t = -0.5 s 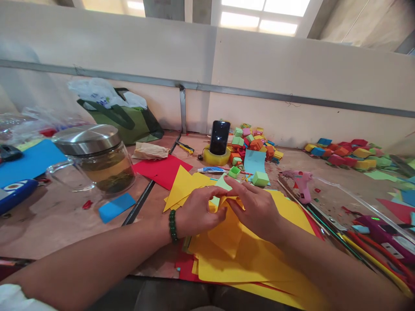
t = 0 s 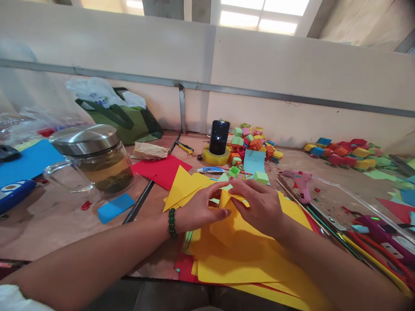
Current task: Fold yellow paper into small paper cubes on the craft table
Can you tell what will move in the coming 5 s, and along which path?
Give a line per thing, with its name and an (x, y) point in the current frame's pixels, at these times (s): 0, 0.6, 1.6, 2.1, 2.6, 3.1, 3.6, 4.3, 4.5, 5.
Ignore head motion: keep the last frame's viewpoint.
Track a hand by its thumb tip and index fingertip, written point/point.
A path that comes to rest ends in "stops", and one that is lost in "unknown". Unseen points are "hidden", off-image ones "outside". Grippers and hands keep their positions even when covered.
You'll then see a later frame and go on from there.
yellow origami paper piece: (226, 214) (229, 213) (229, 227) (225, 228) (224, 229) (225, 215) (226, 210) (220, 197) (221, 207) (226, 213)
left hand: (233, 213)/(236, 185) (237, 227)/(245, 203) (223, 204)/(223, 198) (217, 201)/(221, 206) (217, 203)/(219, 207) (222, 203)/(222, 199) (223, 201)/(223, 200) (221, 186)/(218, 182) (220, 191)/(219, 190) (218, 193)/(223, 196)
right hand: (237, 192)/(226, 185) (237, 200)/(226, 192) (229, 196)/(224, 170) (225, 197)/(220, 170) (226, 199)/(222, 176) (225, 195)/(220, 183) (229, 185)/(223, 176) (233, 188)/(235, 186) (232, 193)/(230, 192) (231, 198)/(229, 193)

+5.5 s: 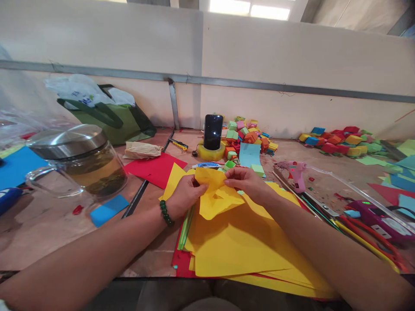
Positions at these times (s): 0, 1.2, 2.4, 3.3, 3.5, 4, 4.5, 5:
yellow origami paper piece: (216, 193) (216, 213) (218, 208) (216, 204) (216, 208) (216, 206) (215, 213) (217, 215)
left hand: (214, 188)/(214, 184) (213, 192)/(217, 197) (212, 189)/(218, 189) (209, 188)/(214, 188) (215, 195)/(221, 195) (208, 187)/(215, 187) (214, 190)/(218, 196) (213, 195)/(216, 203)
right hand: (223, 183)/(225, 181) (223, 196)/(219, 193) (226, 187)/(223, 191) (225, 189)/(230, 198) (226, 193)/(229, 197) (228, 195)/(226, 189) (224, 190)/(219, 191) (223, 194)/(221, 196)

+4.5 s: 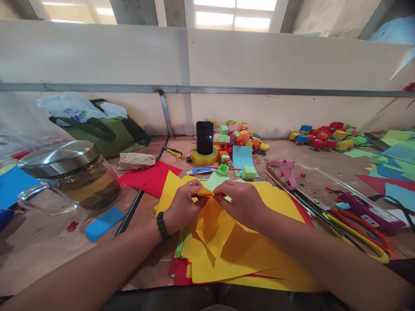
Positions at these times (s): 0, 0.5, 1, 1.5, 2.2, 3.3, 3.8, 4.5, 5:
yellow origami paper piece: (210, 218) (212, 220) (210, 223) (211, 225) (216, 224) (220, 222) (219, 179) (215, 199) (217, 205)
left hand: (207, 195)/(211, 201) (207, 200)/(211, 207) (204, 203)/(210, 210) (206, 201)/(215, 206) (205, 203)/(216, 204) (204, 183)/(216, 178) (215, 204)/(220, 183) (208, 207)/(210, 207) (206, 202)/(208, 205)
right hand: (217, 194)/(213, 195) (217, 198)/(215, 200) (214, 201)/(213, 197) (215, 190)/(213, 201) (216, 200)/(216, 201) (221, 198)/(217, 199) (224, 183)/(225, 180) (218, 188)/(218, 180) (222, 194)/(232, 197)

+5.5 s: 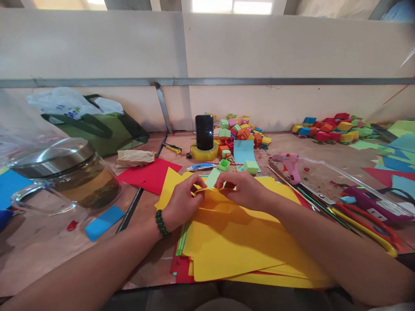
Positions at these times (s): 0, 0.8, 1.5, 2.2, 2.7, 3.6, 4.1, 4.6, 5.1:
yellow origami paper piece: (213, 201) (204, 194) (210, 197) (210, 196) (208, 201) (212, 196) (208, 198) (215, 201) (214, 200)
left hand: (200, 193)/(203, 190) (196, 190)/(197, 194) (202, 197)/(204, 202) (200, 195)/(203, 199) (201, 202)/(205, 204) (198, 197)/(201, 198) (199, 200)/(202, 201) (201, 201)/(205, 200) (208, 203)/(209, 196)
right hand: (225, 190)/(220, 192) (217, 201)/(219, 198) (217, 188)/(213, 193) (216, 189)/(217, 194) (214, 192)/(212, 198) (215, 192)/(212, 186) (218, 193)/(215, 197) (214, 201)/(211, 199) (219, 196)/(214, 197)

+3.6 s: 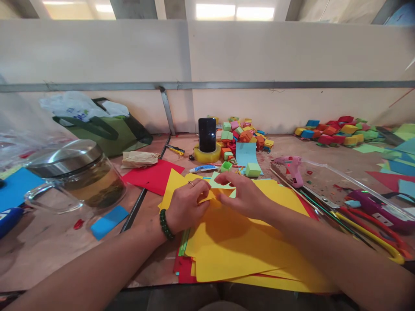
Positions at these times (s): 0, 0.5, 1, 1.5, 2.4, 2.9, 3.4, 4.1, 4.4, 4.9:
yellow origami paper piece: (214, 197) (211, 199) (217, 202) (216, 201) (210, 201) (219, 193) (218, 199) (219, 199) (220, 205) (217, 195)
left hand: (201, 198)/(203, 200) (202, 202)/(205, 202) (204, 202)/(207, 202) (210, 204)/(211, 197) (209, 202)/(213, 197) (210, 196)/(213, 196) (212, 199)/(214, 201) (220, 204)/(215, 169) (220, 210)/(216, 170) (214, 189)/(219, 201)
right hand: (217, 193)/(215, 188) (220, 194)/(218, 198) (217, 203)/(214, 201) (221, 197)/(216, 198) (218, 194)/(202, 185) (214, 196)/(211, 169) (220, 193)/(210, 182) (229, 197)/(212, 189) (229, 201)/(209, 198) (220, 181)/(219, 168)

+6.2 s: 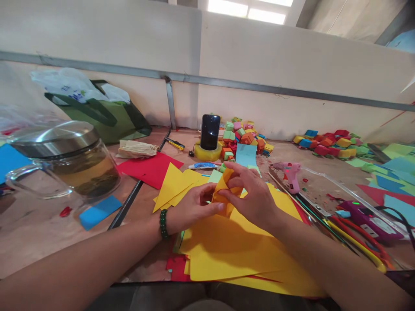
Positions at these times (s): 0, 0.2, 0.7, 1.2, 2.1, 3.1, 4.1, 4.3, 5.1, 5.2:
yellow origami paper piece: (224, 194) (223, 192) (225, 194) (224, 195) (226, 200) (227, 200) (220, 200) (218, 198) (212, 205) (211, 205)
left hand: (228, 205)/(228, 195) (224, 201)/(225, 194) (226, 203)/(225, 185) (228, 203)/(227, 202) (229, 205)/(231, 202) (229, 209)/(230, 202) (214, 204)/(220, 194) (212, 204)/(219, 193) (209, 199)/(212, 199) (208, 198)/(211, 200)
right hand: (221, 186)/(222, 164) (223, 187)/(223, 156) (225, 188)/(220, 158) (225, 188)/(217, 162) (226, 191)/(215, 170) (225, 194)/(216, 169) (221, 193)/(211, 165) (218, 192)/(212, 166) (213, 197)/(198, 177) (211, 197)/(198, 178)

